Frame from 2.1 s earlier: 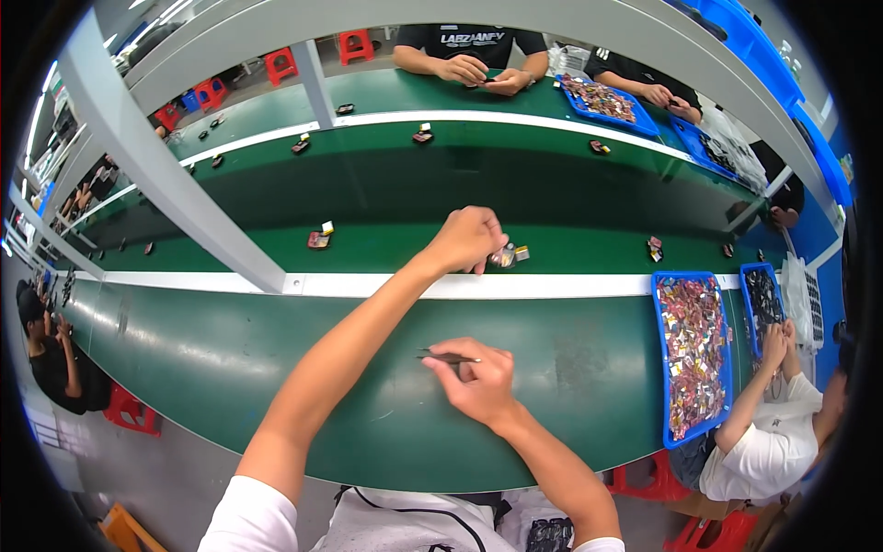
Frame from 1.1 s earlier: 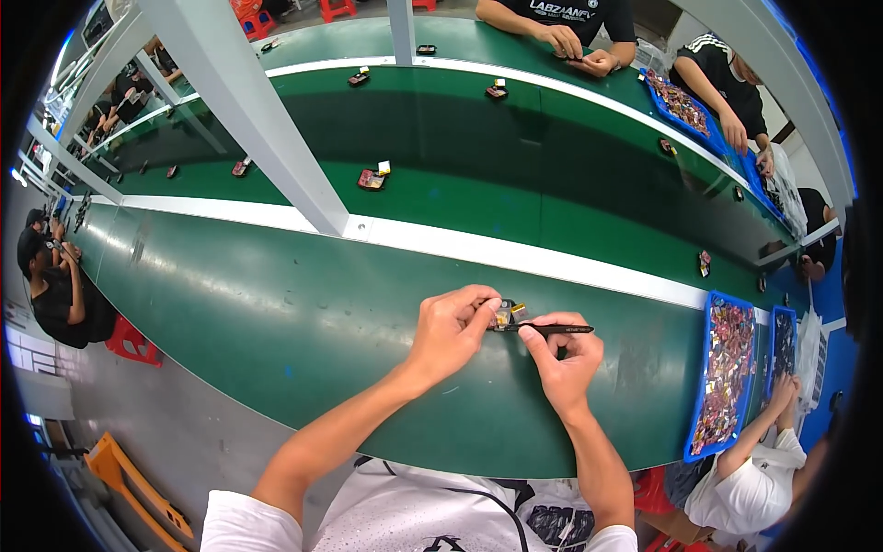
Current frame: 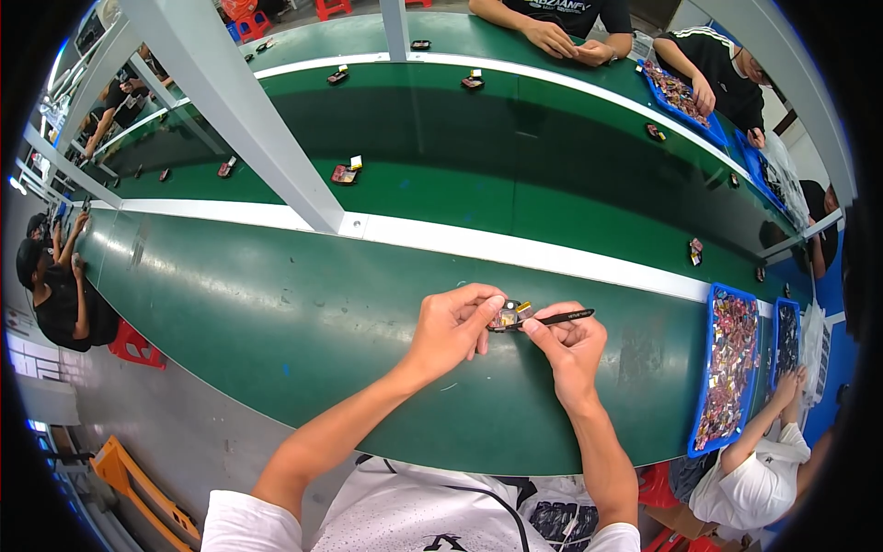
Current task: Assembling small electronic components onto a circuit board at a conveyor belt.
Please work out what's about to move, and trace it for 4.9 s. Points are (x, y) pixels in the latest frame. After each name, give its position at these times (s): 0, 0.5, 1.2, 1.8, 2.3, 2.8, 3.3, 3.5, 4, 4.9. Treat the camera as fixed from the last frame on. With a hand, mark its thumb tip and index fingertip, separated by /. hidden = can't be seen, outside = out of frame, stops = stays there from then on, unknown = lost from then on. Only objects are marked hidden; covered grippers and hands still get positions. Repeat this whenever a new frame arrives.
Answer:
black tweezers: (552, 319) (550, 329) (550, 332) (544, 337) (545, 340) (540, 346) (533, 334) (544, 327) (522, 328) (517, 330)
small black electronic module with circuit board and battery: (509, 315) (512, 317) (509, 316) (507, 316) (507, 315) (503, 318) (496, 299) (465, 205) (367, 165) (367, 165)
small black electronic module with circuit board and battery: (695, 251) (695, 251) (695, 251) (695, 251) (695, 251) (695, 251) (695, 251) (695, 251) (695, 251) (618, 230)
left hand: (497, 300)/(503, 299) (497, 300)/(508, 301) (495, 302)/(506, 299) (492, 300)/(503, 300) (503, 319)/(508, 299) (499, 318)/(502, 307) (490, 292)/(493, 280) (463, 205)/(462, 194) (533, 157)/(522, 147) (618, 225)/(613, 215)
right hand: (528, 321)/(536, 316) (529, 327)/(539, 324) (527, 328)/(537, 325) (520, 334)/(530, 328) (520, 335)/(530, 332) (512, 340)/(521, 339) (514, 332)/(524, 328) (521, 323)/(534, 319) (508, 322)/(518, 323) (504, 326)/(515, 325)

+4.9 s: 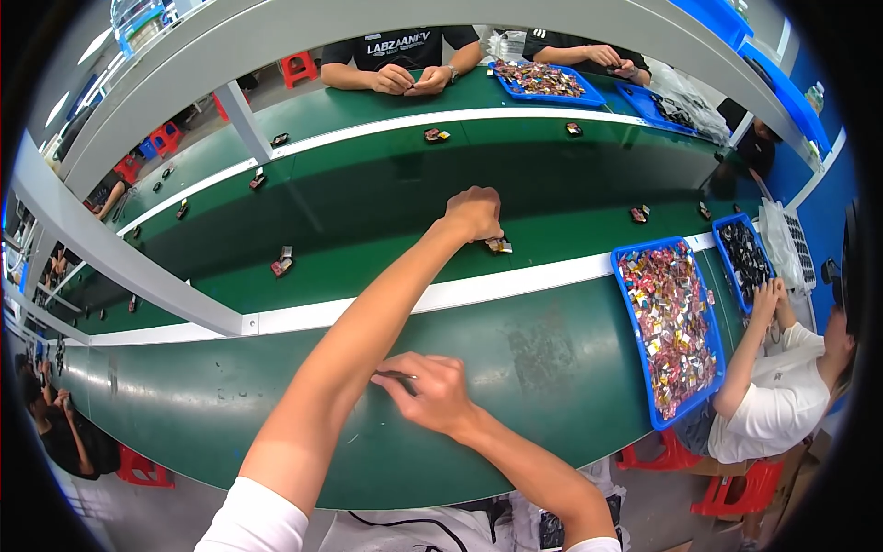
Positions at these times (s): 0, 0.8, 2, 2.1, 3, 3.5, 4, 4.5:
black tweezers: (395, 375) (397, 375) (422, 358) (424, 358) (427, 354) (428, 361) (427, 366) (425, 369)
small black electronic module with circuit board and battery: (497, 241) (445, 263) (341, 368) stops
left hand: (495, 236)/(485, 229) (447, 245)/(449, 245) (370, 361)/(375, 349) (371, 361)/(376, 349) (373, 364)/(379, 351) (373, 364)/(382, 353) (370, 363)/(380, 350) (366, 360)/(379, 351)
right hand: (382, 375)/(389, 371) (383, 377)/(391, 370) (403, 367)/(410, 358) (404, 366)/(411, 359) (405, 363)/(411, 356) (405, 368)/(410, 362) (403, 373)/(409, 367) (401, 375)/(406, 369)

